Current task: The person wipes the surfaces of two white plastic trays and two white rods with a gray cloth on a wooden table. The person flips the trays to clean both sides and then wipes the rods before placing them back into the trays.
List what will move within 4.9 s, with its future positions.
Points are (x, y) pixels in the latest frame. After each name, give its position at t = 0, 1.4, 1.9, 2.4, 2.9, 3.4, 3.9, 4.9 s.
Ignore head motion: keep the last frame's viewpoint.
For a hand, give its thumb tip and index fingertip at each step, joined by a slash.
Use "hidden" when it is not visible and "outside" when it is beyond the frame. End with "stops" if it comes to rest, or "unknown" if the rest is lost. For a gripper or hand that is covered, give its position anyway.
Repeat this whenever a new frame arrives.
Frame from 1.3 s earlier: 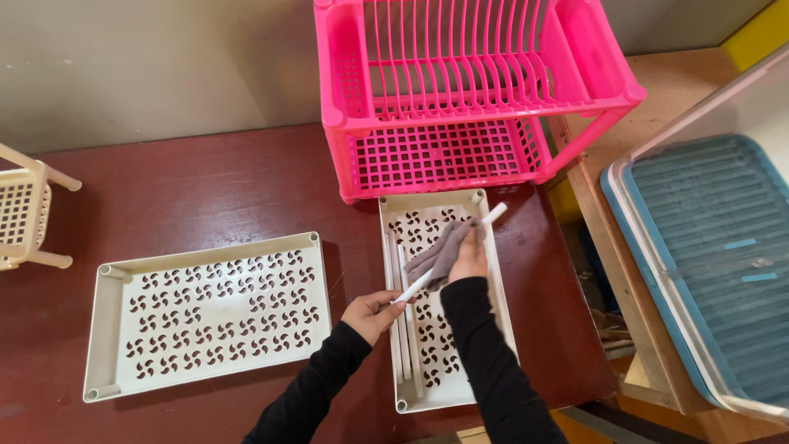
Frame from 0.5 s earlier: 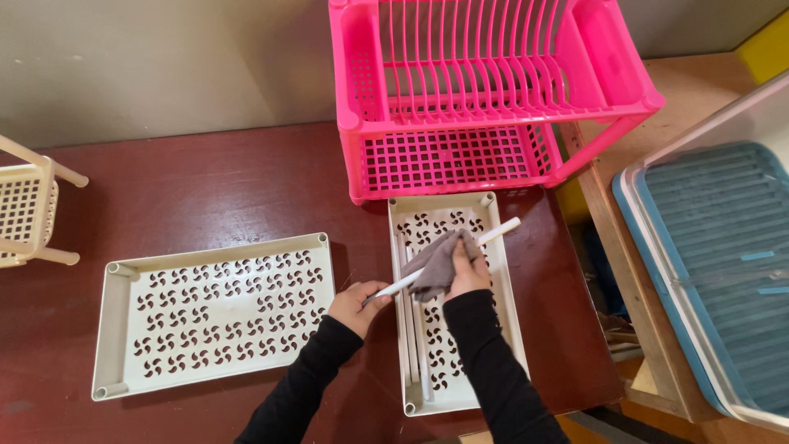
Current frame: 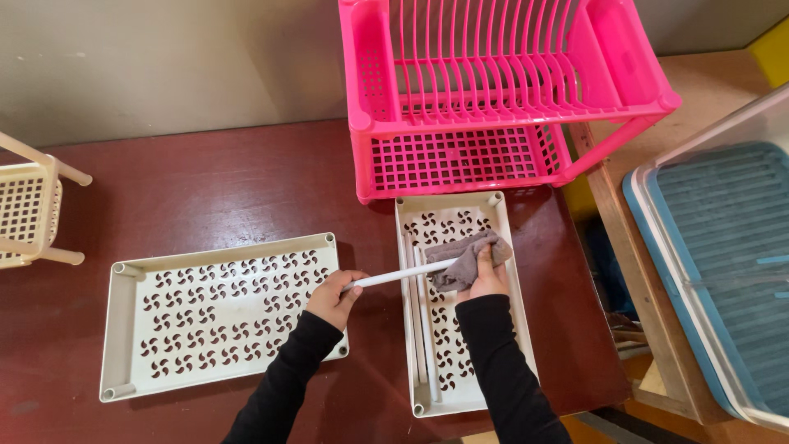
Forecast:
gray cloth: (466, 259) (438, 276) (463, 277) (451, 288) (424, 306) (387, 313) (371, 325) (369, 322)
white plastic rod: (425, 268) (433, 277) (451, 280) (450, 280) (436, 289) (424, 283) (413, 290) (410, 286)
left hand: (360, 287)/(365, 279) (360, 303)/(369, 288) (375, 310)/(375, 305) (369, 314)/(373, 309) (361, 325)/(360, 318) (352, 332)/(348, 325) stops
right hand: (489, 248)/(485, 239) (455, 264)/(453, 256) (482, 260)/(478, 254) (464, 272)/(459, 265) (432, 286)/(424, 282) (390, 297)/(392, 288) (366, 309)/(378, 296) (366, 309)/(377, 295)

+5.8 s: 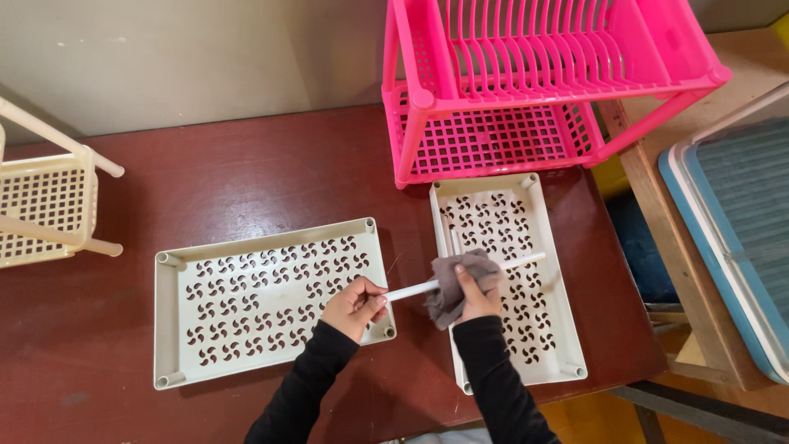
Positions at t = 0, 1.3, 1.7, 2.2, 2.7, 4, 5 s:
gray cloth: (460, 282) (418, 300) (415, 305) (440, 299) (466, 289) (457, 268) (451, 273)
white plastic rod: (462, 277) (457, 271) (457, 267) (481, 261) (506, 258) (433, 282) (418, 289)
left hand: (382, 298)/(383, 299) (390, 317)/(385, 313) (395, 314)/(390, 310) (421, 314)/(416, 307) (436, 304)/(436, 308) (399, 312)/(391, 305) (373, 322)/(368, 315)
right hand: (462, 271)/(474, 256) (418, 289)/(424, 275) (412, 296)/(422, 276) (442, 285)/(443, 269) (466, 283)/(464, 270) (456, 260)/(454, 254) (467, 256)/(457, 252)

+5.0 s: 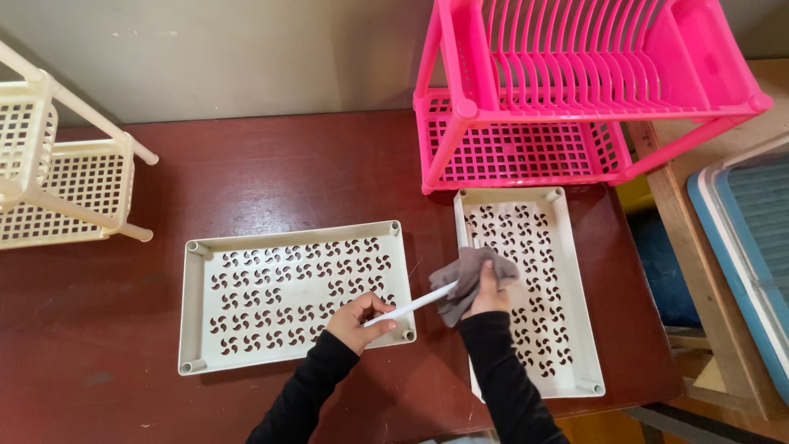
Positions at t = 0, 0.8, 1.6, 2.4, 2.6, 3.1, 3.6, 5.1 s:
gray cloth: (471, 280) (459, 292) (453, 293) (498, 274) (496, 277) (494, 274) (489, 274) (433, 293)
white plastic rod: (439, 294) (449, 292) (454, 289) (457, 291) (448, 292) (444, 287) (453, 285) (462, 273)
left hand: (394, 324)/(389, 316) (396, 313)/(401, 312) (391, 307)/(400, 312) (382, 316)/(386, 320) (383, 317)/(383, 313) (380, 311)/(383, 308) (387, 312)/(394, 297) (393, 317)/(381, 313)
right hand: (489, 264)/(477, 259) (480, 274)/(477, 263) (470, 277)/(466, 271) (516, 263)/(504, 259) (523, 265)/(509, 260) (516, 266)/(503, 261) (510, 263)/(499, 255) (437, 283)/(444, 269)

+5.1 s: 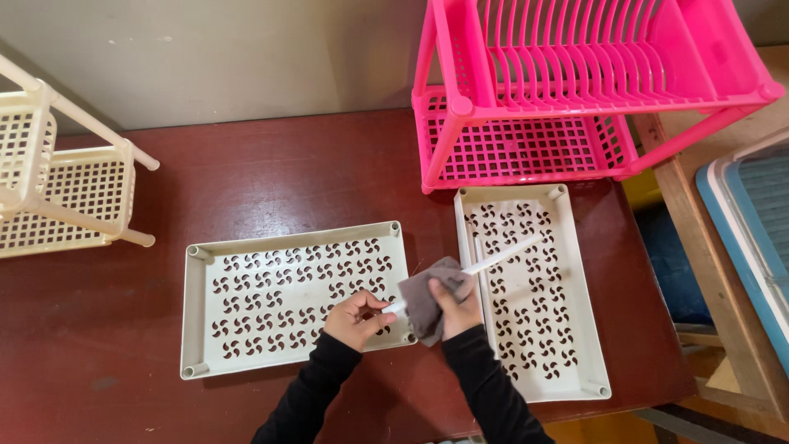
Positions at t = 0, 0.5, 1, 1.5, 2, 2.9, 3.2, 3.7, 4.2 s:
gray cloth: (433, 295) (422, 305) (422, 304) (413, 307) (416, 313) (445, 311) (497, 293) (499, 298) (510, 293)
white plastic rod: (461, 274) (468, 278) (462, 274) (457, 273) (466, 279) (495, 275) (506, 281) (512, 285) (513, 286)
left hand: (392, 319)/(381, 315) (388, 319)/(382, 311) (385, 324)/(376, 319) (386, 321)/(374, 315) (391, 327)/(379, 320) (423, 322)/(412, 312) (433, 322)/(425, 314) (441, 332)/(432, 329) (444, 333)/(435, 328)
right hand: (437, 285)/(444, 270) (425, 295)/(432, 280) (420, 295)/(423, 285) (412, 301)/(416, 287) (413, 312)/(417, 295) (438, 305)/(439, 287) (496, 284)/(491, 273) (498, 289)/(492, 280) (512, 281)/(507, 272)

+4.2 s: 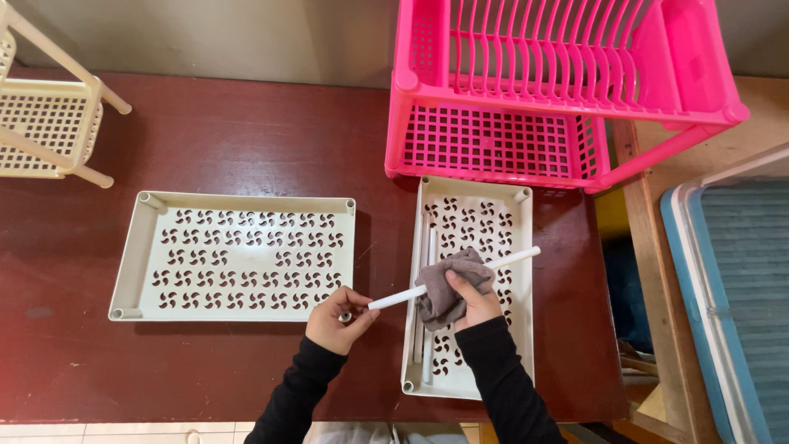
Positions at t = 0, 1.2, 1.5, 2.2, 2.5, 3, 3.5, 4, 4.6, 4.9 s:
gray cloth: (451, 285) (437, 282) (446, 279) (450, 281) (435, 287) (427, 297) (416, 295) (408, 289) (405, 286) (431, 272)
white plastic rod: (454, 277) (464, 262) (461, 261) (460, 271) (470, 267) (471, 268) (461, 263) (454, 255) (451, 252) (449, 259)
left hand: (375, 314)/(368, 308) (394, 303)/(385, 298) (390, 302)/(380, 300) (388, 303)/(381, 298) (394, 309)/(384, 305) (400, 315)/(389, 310) (394, 311)/(383, 305) (382, 299)/(385, 304) (377, 300)/(369, 294) (376, 295)/(366, 289)
right hand: (454, 272)/(453, 263) (436, 273)/(434, 264) (446, 269)/(443, 258) (453, 272)/(450, 264) (434, 283)/(432, 273) (422, 293)/(424, 284) (412, 289)/(414, 277) (402, 286)/(402, 275) (391, 281)/(398, 269) (423, 268)/(422, 262)

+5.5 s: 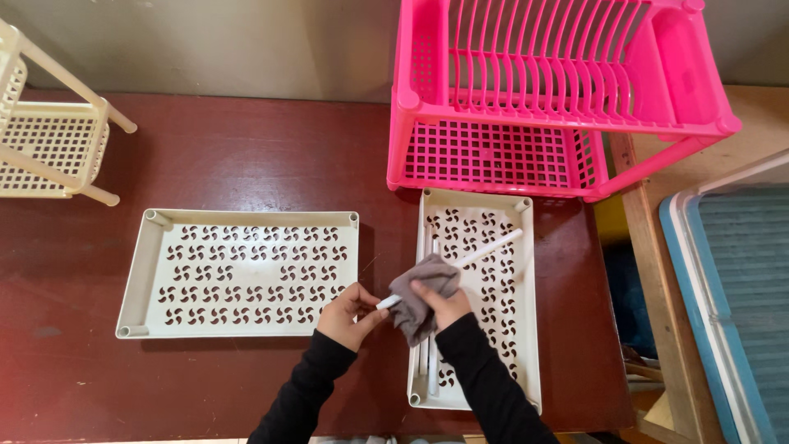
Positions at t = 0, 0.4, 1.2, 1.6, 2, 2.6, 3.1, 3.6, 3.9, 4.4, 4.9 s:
gray cloth: (422, 294) (448, 276) (357, 287) (387, 273) (387, 284) (484, 294) (440, 298) (468, 285) (478, 274) (457, 279) (434, 277)
white plastic rod: (449, 269) (442, 274) (378, 269) (270, 257) (271, 253) (260, 257) stops
white plastic rod: (434, 317) (434, 317) (434, 317) (434, 317) (434, 317) (434, 317) (437, 317) (452, 298) (470, 269) (468, 251) (443, 256)
left hand: (383, 313)/(373, 307) (368, 312)/(356, 312) (299, 309)/(288, 309) (191, 271)/(187, 272) (189, 263)/(188, 258) (315, 287)/(319, 267) (416, 327)/(419, 312) (436, 335)/(425, 308) (438, 333)/(435, 322) (428, 317)/(427, 302) (396, 314)/(389, 306)
right hand: (416, 287)/(414, 277) (449, 265)/(445, 255) (352, 277)/(361, 264) (383, 262)/(402, 251) (386, 272)/(405, 262) (475, 286)/(496, 279) (434, 319)/(454, 284) (448, 290)/(460, 272) (474, 272)/(475, 261) (476, 266)/(455, 242) (436, 259)/(432, 254)

